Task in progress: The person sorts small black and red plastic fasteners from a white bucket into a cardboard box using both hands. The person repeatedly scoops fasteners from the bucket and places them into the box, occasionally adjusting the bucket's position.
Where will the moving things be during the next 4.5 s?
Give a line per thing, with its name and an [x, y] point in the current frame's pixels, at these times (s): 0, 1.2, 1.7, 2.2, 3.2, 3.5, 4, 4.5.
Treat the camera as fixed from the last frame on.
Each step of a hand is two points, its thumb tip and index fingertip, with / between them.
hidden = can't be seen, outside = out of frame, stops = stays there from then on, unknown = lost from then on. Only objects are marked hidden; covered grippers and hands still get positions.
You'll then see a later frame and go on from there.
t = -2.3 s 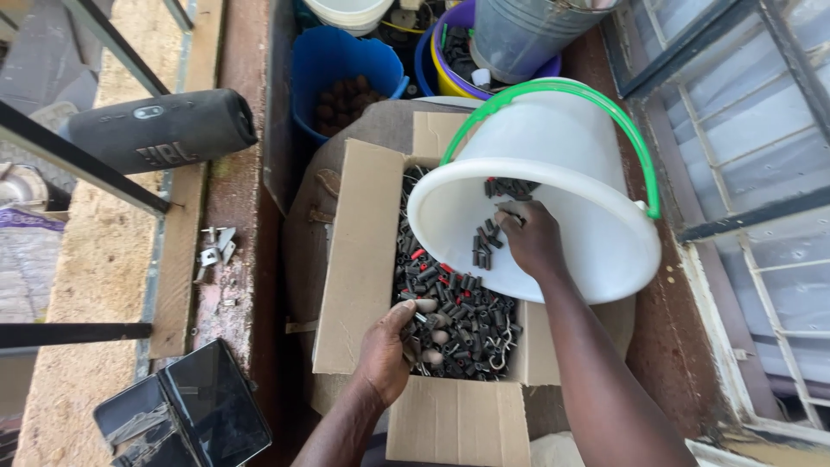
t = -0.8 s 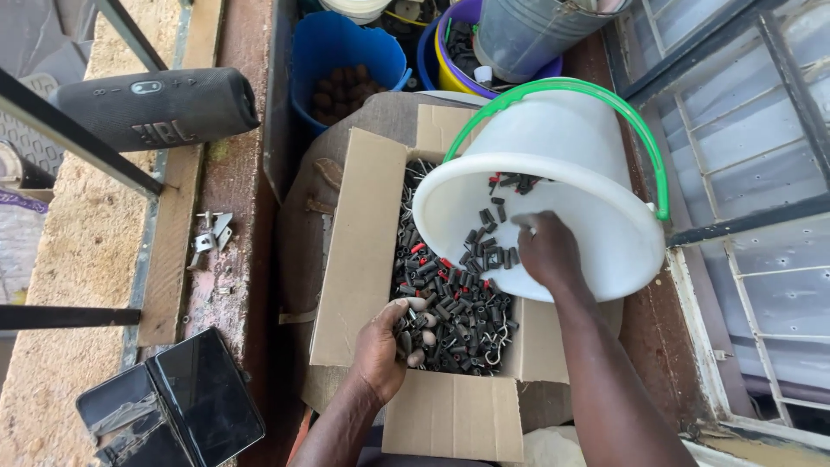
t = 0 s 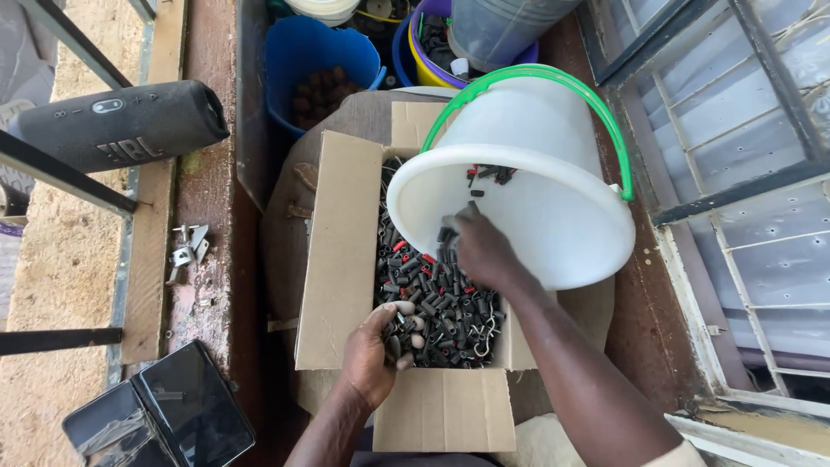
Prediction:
black and red plastic fasteners: [453, 240] [487, 189] [485, 205] [482, 210] [479, 231] stops
right hand: [460, 238]/[443, 225] [496, 210]/[484, 194] [492, 212]/[490, 212] [498, 225]/[492, 226] [466, 252]/[445, 234] [464, 273]/[455, 263] [472, 256]/[474, 248] [472, 262]/[473, 262]

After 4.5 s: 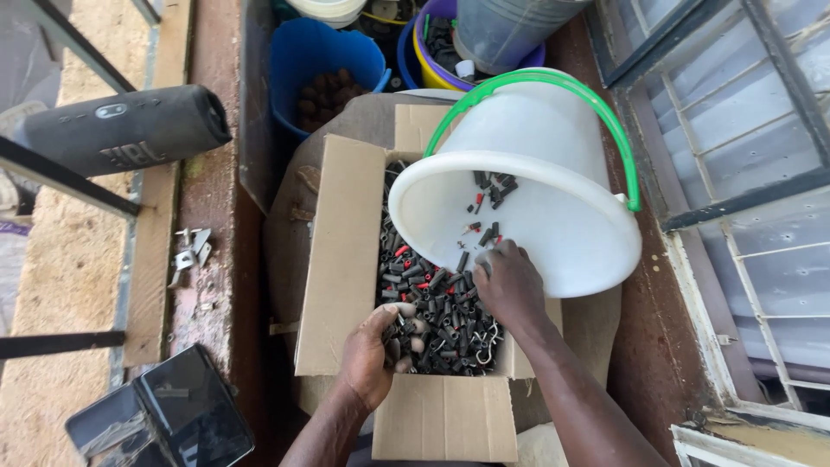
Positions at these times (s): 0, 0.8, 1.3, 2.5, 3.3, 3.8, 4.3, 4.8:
handful of metal screws and washers: [399, 339] [395, 336] [398, 338] [401, 340] [414, 329] [408, 336] [413, 329] [408, 334]
black and red plastic fasteners: [482, 241] [486, 218] [484, 222] [491, 194] stops
left hand: [392, 308]/[409, 309] [391, 310]/[408, 312] [394, 311]/[411, 311] [395, 309]/[412, 311] [408, 295]/[428, 298] [399, 299]/[419, 303] [405, 297]/[424, 301] [398, 301]/[419, 304]
right hand: [476, 266]/[477, 266] [516, 230]/[503, 218] [505, 227]/[489, 228] [475, 270]/[472, 262] [439, 307]/[435, 307] [460, 254]/[462, 248] [453, 278]/[450, 275] [467, 229]/[464, 234]

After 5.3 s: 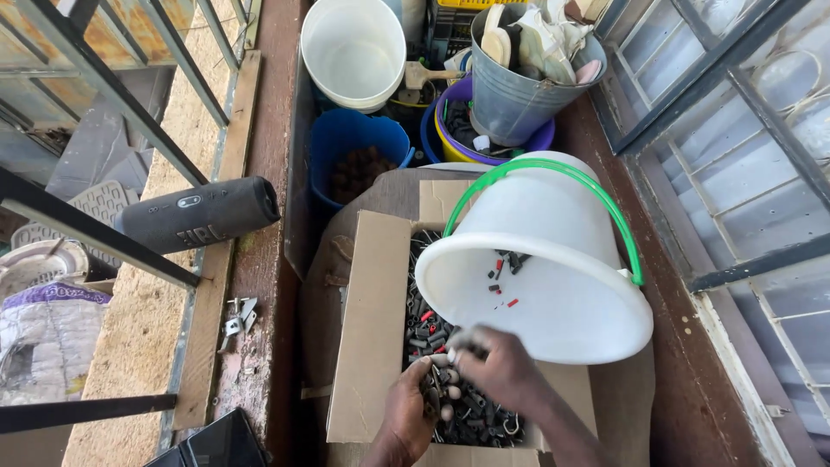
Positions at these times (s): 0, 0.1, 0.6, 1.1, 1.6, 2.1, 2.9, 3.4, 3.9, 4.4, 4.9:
handful of metal screws and washers: [434, 392] [430, 386] [428, 398] [427, 401] [425, 404] [427, 400] [422, 412] [421, 412] [422, 414] [427, 407] [429, 411]
black and red plastic fasteners: [508, 265] [508, 265] [508, 265] [508, 265] [503, 272] [509, 259] [499, 250] [498, 279] [494, 296] [483, 317] [497, 309]
left hand: [427, 362]/[445, 361] [428, 360]/[447, 357] [420, 366]/[439, 369] [419, 369]/[438, 371] [416, 372]/[434, 373] [420, 370]/[438, 369] [414, 382]/[433, 383] [412, 382]/[431, 385] [416, 382]/[435, 385] [422, 379]/[440, 381] [423, 380]/[442, 383]
right hand: [460, 355]/[452, 349] [435, 398]/[434, 391] [500, 301]/[502, 295] [501, 298]/[501, 284] [491, 307]/[481, 294] [509, 275]/[510, 277] [511, 249]/[507, 228] [485, 326]/[474, 303] [509, 270]/[490, 260] [479, 331]/[460, 321] [513, 281]/[513, 276]

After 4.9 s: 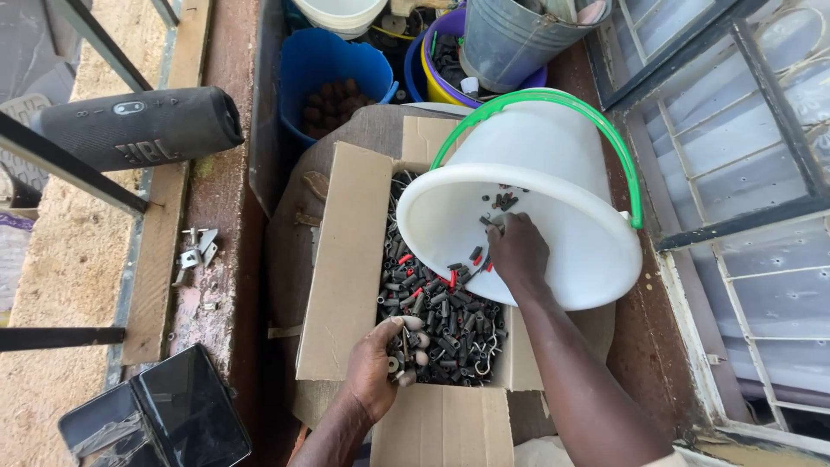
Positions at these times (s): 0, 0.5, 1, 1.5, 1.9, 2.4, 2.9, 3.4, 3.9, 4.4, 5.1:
handful of metal screws and washers: [402, 352] [399, 349] [398, 350] [401, 351] [398, 351] [396, 351] [419, 326] [409, 334] [401, 337] [404, 339] [415, 339]
black and red plastic fasteners: [477, 254] [474, 262] [467, 270] [459, 276] [505, 197] [500, 193] [504, 198] [497, 197] [496, 211] [492, 214] [488, 211]
left hand: [398, 321]/[416, 324] [395, 321]/[413, 323] [395, 321]/[413, 324] [395, 322]/[413, 324] [394, 323]/[411, 327] [390, 321]/[408, 323] [410, 297]/[430, 296] [402, 303]/[421, 304] [393, 307]/[413, 308] [398, 309]/[416, 310] [412, 310]/[431, 313]
right hand: [494, 228]/[494, 223] [500, 250]/[500, 247] [475, 297]/[463, 286] [472, 297]/[465, 295] [520, 205]/[510, 192] [504, 204]/[496, 196] [447, 270]/[446, 268] [501, 177]/[508, 169] [518, 177]/[524, 174] [494, 182]/[501, 181] [474, 227]/[479, 223]

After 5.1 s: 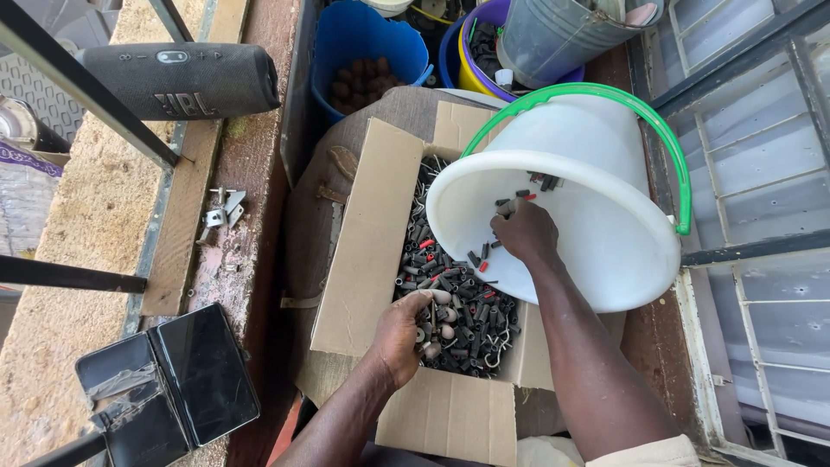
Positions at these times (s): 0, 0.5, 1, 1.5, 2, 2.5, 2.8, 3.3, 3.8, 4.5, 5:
black and red plastic fasteners: [514, 206] [515, 207] [510, 223] [510, 223] [501, 228] [502, 233] [504, 238] [496, 241] [485, 257] [465, 278] [465, 278]
small metal bracket: hidden hidden hidden hidden [520, 198] [520, 198] [520, 198] [520, 198] [520, 198] [485, 243] [434, 318]
left hand: [430, 296]/[448, 301] [430, 295]/[448, 297] [443, 294]/[458, 296] [432, 297]/[448, 302] [416, 295]/[431, 300] [417, 300]/[432, 306] [418, 305]/[434, 310] [419, 301]/[434, 308] [424, 303]/[438, 310] [425, 295]/[441, 298] [425, 293]/[442, 299]
right hand: [497, 222]/[501, 218] [486, 246]/[491, 251] [453, 315]/[461, 311] [515, 220]/[526, 208] [456, 263]/[461, 244] [530, 217]/[526, 202] [532, 223]/[534, 215] [512, 249]/[511, 245] [500, 255]/[477, 250] [477, 251]/[473, 245] [525, 186]/[531, 185]

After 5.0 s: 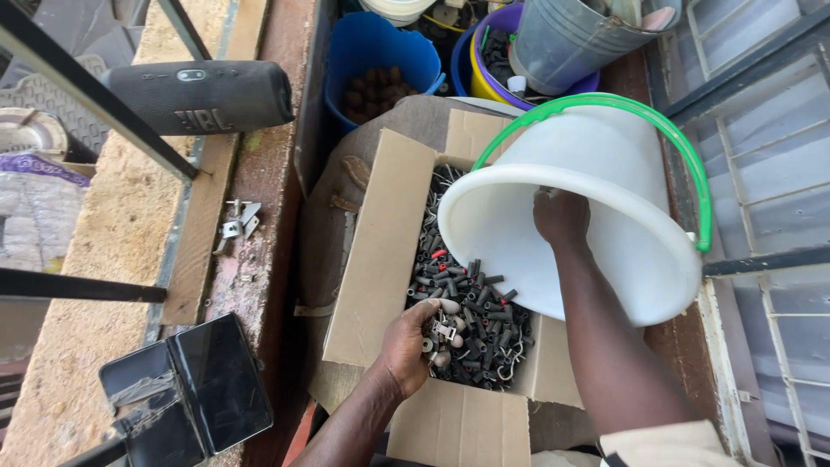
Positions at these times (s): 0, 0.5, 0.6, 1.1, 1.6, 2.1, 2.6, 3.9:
white bucket with green handle: [573, 211] [573, 211] [573, 211] [573, 211] [573, 211] [573, 211] [573, 211] [718, 193]
handful of metal screws and washers: [440, 335] [440, 330] [441, 329] [448, 335] [423, 342] [423, 351] [413, 348] [391, 345]
flat triangular metal plate: hidden [516, 209] [509, 210] [445, 326] [419, 336] [419, 346] [409, 341] [388, 340]
left hand: [436, 303]/[453, 309] [437, 298]/[453, 303] [439, 299]/[455, 305] [444, 298]/[463, 308] [420, 305]/[438, 313] [419, 315]/[437, 323] [409, 313]/[428, 318] [388, 310]/[408, 317]
right hand: [538, 193]/[543, 193] [523, 220]/[526, 216] [518, 223]/[525, 230] [496, 273]/[492, 267] [531, 224]/[522, 210] [540, 194]/[539, 184] [488, 281]/[475, 270] [739, 285]/[745, 286]

